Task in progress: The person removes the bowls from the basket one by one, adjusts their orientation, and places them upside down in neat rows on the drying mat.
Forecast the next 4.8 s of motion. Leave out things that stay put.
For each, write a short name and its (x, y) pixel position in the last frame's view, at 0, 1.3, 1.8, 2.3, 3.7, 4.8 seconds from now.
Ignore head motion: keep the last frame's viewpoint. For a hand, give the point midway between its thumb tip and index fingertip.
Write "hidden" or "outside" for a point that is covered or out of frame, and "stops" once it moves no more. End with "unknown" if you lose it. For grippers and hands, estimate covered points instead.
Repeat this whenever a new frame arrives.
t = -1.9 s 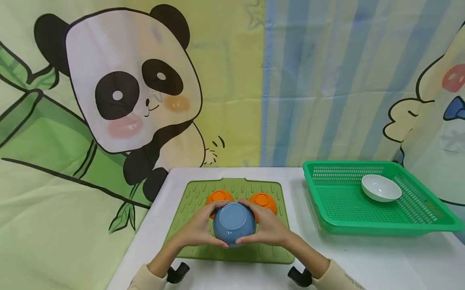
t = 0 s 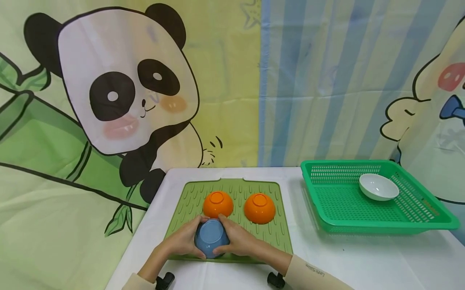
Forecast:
white bowl: (379, 187) (379, 187) (377, 187) (375, 186) (370, 188) (290, 187)
right hand: (213, 233) (383, 161) (379, 175) (374, 184) (367, 188) (297, 185)

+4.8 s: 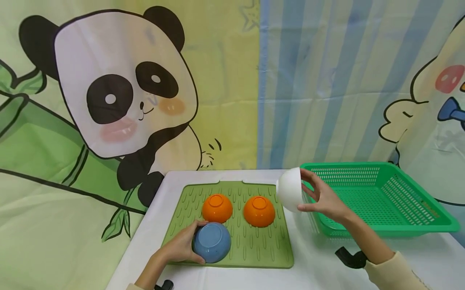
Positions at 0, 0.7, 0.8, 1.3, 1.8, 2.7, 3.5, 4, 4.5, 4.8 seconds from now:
white bowl: (291, 190) (269, 227) (268, 228) (263, 228) (264, 226) (262, 227) (259, 242) stops
right hand: (297, 188) (276, 225) (275, 226) (269, 225) (271, 222) (275, 224) (261, 236) (258, 240) (262, 237) (262, 239)

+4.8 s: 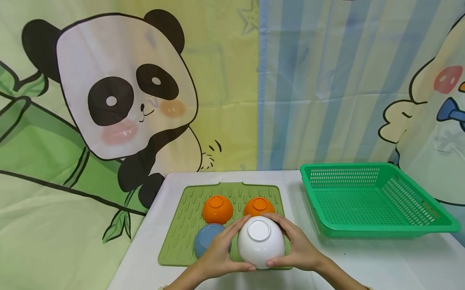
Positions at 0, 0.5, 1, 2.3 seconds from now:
left hand: (251, 243) (250, 242) (253, 243) (258, 251)

